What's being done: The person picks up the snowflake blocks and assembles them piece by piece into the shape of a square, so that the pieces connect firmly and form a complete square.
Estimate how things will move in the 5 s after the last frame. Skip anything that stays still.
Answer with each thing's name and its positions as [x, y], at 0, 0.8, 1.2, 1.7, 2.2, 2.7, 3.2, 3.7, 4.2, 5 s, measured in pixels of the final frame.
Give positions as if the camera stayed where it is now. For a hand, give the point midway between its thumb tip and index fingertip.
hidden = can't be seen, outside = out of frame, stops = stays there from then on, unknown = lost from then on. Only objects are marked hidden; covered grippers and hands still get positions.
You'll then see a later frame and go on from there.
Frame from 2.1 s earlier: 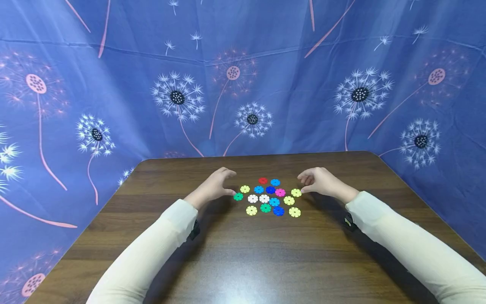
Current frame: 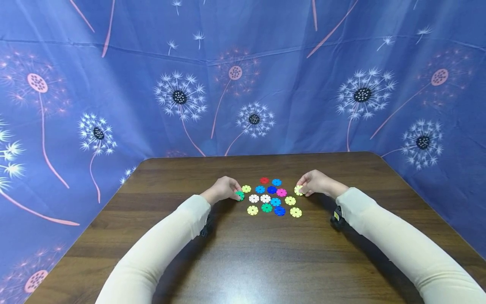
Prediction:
green snowflake block: [241, 196] [242, 183] [242, 181] [244, 180] [247, 181] [247, 181] [247, 182] [246, 182] [244, 181] [242, 181]
yellow snowflake block: [298, 190] [291, 185] [284, 182] [271, 180] [264, 181] [256, 181] [254, 183] stops
left hand: [244, 198] [245, 183] [245, 181] [247, 180] [250, 181] [252, 181] [250, 183] [254, 184] stops
right hand: [304, 191] [297, 185] [289, 182] [277, 179] [268, 179] [262, 179] [258, 181] [259, 182] [259, 181] [265, 176]

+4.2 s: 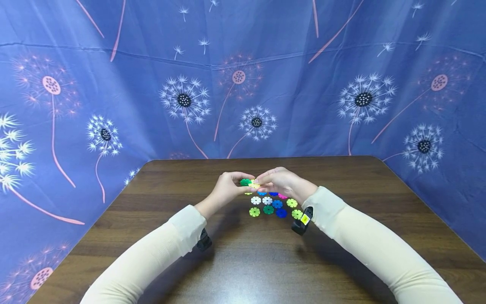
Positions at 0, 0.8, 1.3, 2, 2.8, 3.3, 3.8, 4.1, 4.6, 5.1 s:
pink snowflake block: [283, 197] [283, 197] [283, 197] [283, 197] [282, 195] [283, 192] [280, 185] [278, 182] [274, 179] [266, 181]
right hand: [260, 182] [267, 177] [276, 178] [284, 182] [287, 195] [288, 194] [286, 185] [283, 182] [279, 179] [272, 181]

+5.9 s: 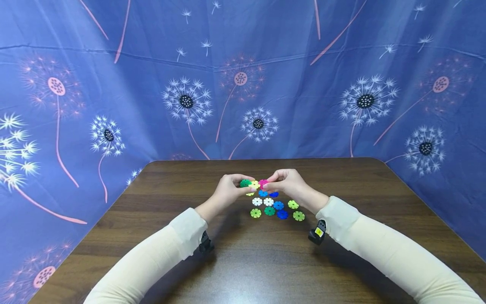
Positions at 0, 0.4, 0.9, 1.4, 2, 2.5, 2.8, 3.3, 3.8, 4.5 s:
right hand: [269, 186] [269, 187] [268, 186] [269, 184] [278, 177] [283, 172] [284, 172] [284, 181] [282, 186] [286, 185]

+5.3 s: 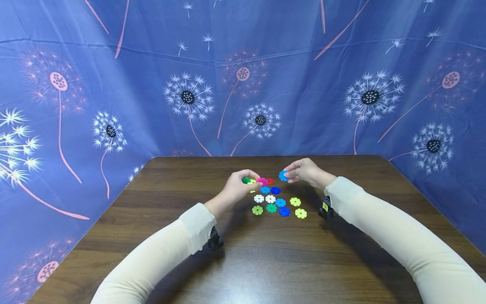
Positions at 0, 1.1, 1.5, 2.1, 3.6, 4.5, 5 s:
light blue snowflake block: [284, 176] [275, 183] [274, 185] [273, 185] [273, 185] [269, 184] [267, 182]
right hand: [289, 176] [280, 181] [278, 184] [277, 184] [279, 183] [294, 186] [299, 192]

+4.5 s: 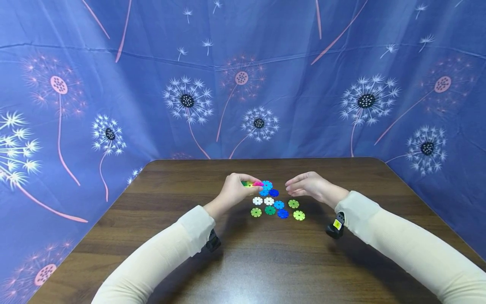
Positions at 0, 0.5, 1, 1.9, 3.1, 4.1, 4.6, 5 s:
yellow snowflake block: [294, 203] [294, 203] [292, 203] [292, 203] [288, 189] [278, 182] stops
right hand: [292, 188] [297, 194] [298, 204] [298, 205] [293, 188] [285, 183] stops

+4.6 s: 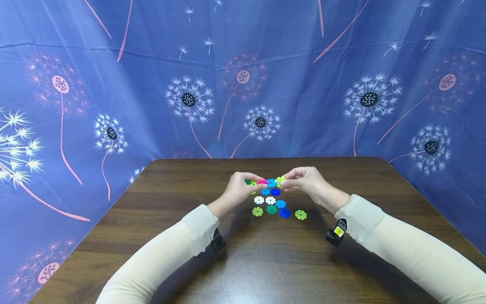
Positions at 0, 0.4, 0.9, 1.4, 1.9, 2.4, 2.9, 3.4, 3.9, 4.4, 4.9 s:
green snowflake block: [248, 182] [248, 183] [249, 185] [252, 206] [252, 214] [255, 216] [260, 215] [262, 215] stops
yellow snowflake block: [253, 183] [254, 184] [254, 186] [259, 202] [258, 208] [259, 210] [261, 209] [262, 209] stops
pink snowflake block: [262, 182] [262, 182] [262, 184] [265, 197] [263, 202] [262, 202] [261, 201] [262, 201] [262, 202] stops
light blue snowflake block: [272, 183] [272, 184] [272, 184] [271, 189] [269, 191] [267, 193] [264, 192] [263, 194] [263, 195] [264, 196] [267, 198]
yellow snowflake block: [280, 182] [279, 181] [278, 179] [277, 182] [273, 185] [269, 186] [264, 186] [262, 186] [264, 188] stops
dark blue snowflake block: [285, 213] [285, 213] [285, 213] [285, 213] [285, 213] [285, 213] [285, 213] [285, 214] [287, 214] [284, 206] [281, 196]
left hand: [271, 185] [272, 186] [273, 185] [277, 191] [278, 193] [274, 191] [270, 190] [268, 190] [269, 191] [270, 192] [273, 192]
right hand: [286, 183] [285, 182] [284, 180] [281, 182] [277, 186] [282, 189] [286, 204] [288, 214] [288, 215] [286, 203] [285, 192]

